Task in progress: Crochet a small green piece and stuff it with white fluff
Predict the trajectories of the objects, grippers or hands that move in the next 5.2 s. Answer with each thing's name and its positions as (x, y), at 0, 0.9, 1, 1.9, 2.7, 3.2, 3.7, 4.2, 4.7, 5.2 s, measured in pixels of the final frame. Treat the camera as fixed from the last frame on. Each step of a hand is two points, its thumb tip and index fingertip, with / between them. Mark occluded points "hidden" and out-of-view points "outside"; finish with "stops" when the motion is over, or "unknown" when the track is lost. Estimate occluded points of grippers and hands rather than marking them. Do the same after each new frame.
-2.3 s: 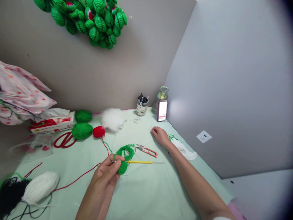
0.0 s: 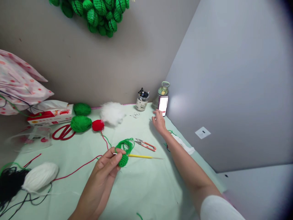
yellow-handled crochet hook: (140, 156) (140, 157) (140, 157) (140, 157) (140, 158) (140, 154) (140, 154) (143, 152) stops
left hand: (124, 150)/(123, 153) (124, 150)/(124, 153) (123, 150)/(123, 153) (123, 151)/(122, 153) (121, 151)/(121, 154) (117, 149)/(117, 152) (123, 150)/(124, 143) (125, 151)/(126, 145) (127, 155)/(126, 140) (126, 156)/(125, 139)
right hand: (154, 118)/(152, 113) (157, 113)/(158, 110) (155, 115)/(157, 112) unknown

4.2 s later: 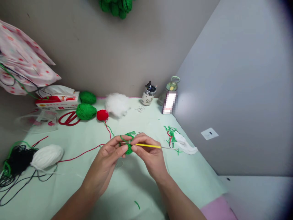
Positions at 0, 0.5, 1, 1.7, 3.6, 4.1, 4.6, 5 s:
small green crochet piece: (129, 149) (132, 149) (130, 149) (129, 148) (126, 150) (125, 151) (123, 154) (123, 152)
yellow-handled crochet hook: (148, 145) (150, 142) (150, 144) (156, 136) (142, 144) (143, 146) (143, 149) (144, 146)
left hand: (129, 142)/(130, 136) (131, 146)/(131, 131) (131, 147)/(130, 130) (129, 146)/(129, 134) (126, 141)/(124, 146) (126, 142)/(124, 146) (124, 144)/(122, 147) (123, 143)/(121, 146)
right hand: (131, 147)/(131, 145) (137, 141)/(132, 142) (137, 143)/(131, 143) (146, 137)/(139, 143) (160, 107)/(171, 104) (168, 101)/(171, 100) unknown

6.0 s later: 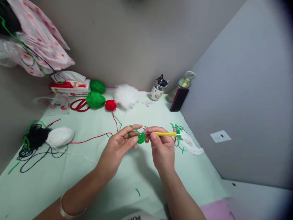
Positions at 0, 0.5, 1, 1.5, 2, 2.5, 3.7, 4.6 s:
small green crochet piece: (141, 139) (139, 139) (138, 139) (135, 136) (139, 138) stops
yellow-handled crochet hook: (164, 134) (169, 133) (169, 144) (149, 159) (162, 132) (167, 132) (168, 144) (164, 136)
left hand: (140, 135)/(142, 126) (139, 137)/(139, 127) (139, 135)/(141, 127) (139, 135)/(140, 125) (140, 136)/(141, 125) (138, 136)/(138, 124) (140, 136)/(136, 121) (141, 136)/(137, 120)
right hand: (150, 132)/(148, 132) (156, 132)/(150, 136) (150, 139)/(143, 135) (143, 140)/(135, 136) (149, 130)/(144, 131) (155, 131)/(148, 134) (150, 138)/(144, 138) (149, 135)/(142, 135)

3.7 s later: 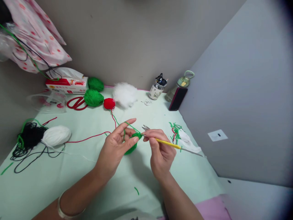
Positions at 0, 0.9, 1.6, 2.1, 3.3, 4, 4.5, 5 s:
yellow-handled crochet hook: (168, 144) (163, 136) (165, 134) (162, 130) (166, 150) (170, 138) (170, 137) (165, 146)
left hand: (140, 135)/(135, 120) (140, 135)/(136, 119) (141, 135)/(140, 125) (139, 137)/(143, 127) (137, 135)/(136, 125) (140, 137)/(139, 127) (139, 136)/(139, 126) (137, 137)/(137, 128)
right hand: (150, 137)/(144, 137) (148, 134)/(142, 134) (150, 132)/(144, 132) (156, 128)/(150, 133) (149, 144)/(142, 142) (156, 134)/(148, 136) (155, 135)/(148, 137) (148, 140)/(141, 140)

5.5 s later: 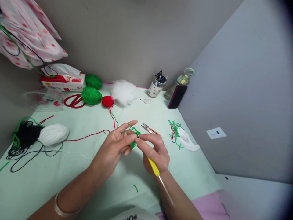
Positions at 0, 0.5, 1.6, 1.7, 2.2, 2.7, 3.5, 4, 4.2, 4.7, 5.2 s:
yellow-handled crochet hook: (154, 166) (169, 136) (164, 129) (164, 128) (154, 157) (162, 132) (163, 133) (162, 129) (162, 132) (163, 133) (166, 128)
left hand: (139, 132)/(138, 121) (137, 134)/(135, 120) (140, 138)/(144, 125) (141, 138)/(142, 124) (140, 133)/(136, 120) (142, 136)/(137, 121) (140, 133)/(138, 121) (139, 134)/(139, 122) (141, 134)/(139, 122) (141, 135)/(140, 123) (139, 136)/(141, 125)
right hand: (139, 145)/(136, 140) (156, 134)/(150, 135) (158, 127)/(151, 132) (156, 128)/(150, 133) (142, 137)/(136, 135) (145, 133)/(139, 132) (150, 130)/(144, 130) (152, 127)/(147, 129) (148, 131)/(143, 132) (151, 130)/(145, 132) (157, 127)/(150, 130)

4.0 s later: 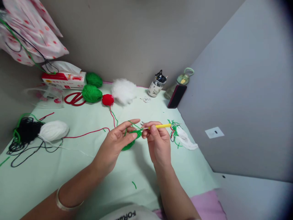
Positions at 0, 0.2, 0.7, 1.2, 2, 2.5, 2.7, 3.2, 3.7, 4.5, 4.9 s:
small green crochet piece: (138, 134) (138, 134) (138, 137) (138, 135) (136, 136) (135, 136) (136, 137) (139, 141) (139, 135) (136, 134) (137, 135)
yellow-handled crochet hook: (161, 126) (161, 130) (161, 130) (165, 126) (170, 129) (168, 131) (169, 131) (167, 132) (166, 128) (158, 163) (169, 133)
left hand: (139, 132)/(139, 120) (140, 131)/(138, 119) (140, 132)/(139, 120) (139, 133)/(140, 122) (140, 131)/(139, 121) (139, 132)/(139, 121) (139, 132)/(139, 121) (143, 136)/(135, 113) (140, 133)/(136, 116) (138, 134)/(134, 117) (138, 130)/(138, 118)
right hand: (151, 124)/(146, 126) (147, 128)/(142, 129) (149, 127)/(144, 129) (156, 124)/(149, 128) (159, 126)/(153, 127) (156, 129)/(149, 131) (155, 129)/(149, 131) (153, 131)/(146, 134) (156, 125)/(150, 128) (141, 143)/(134, 139) (155, 131)/(147, 131)

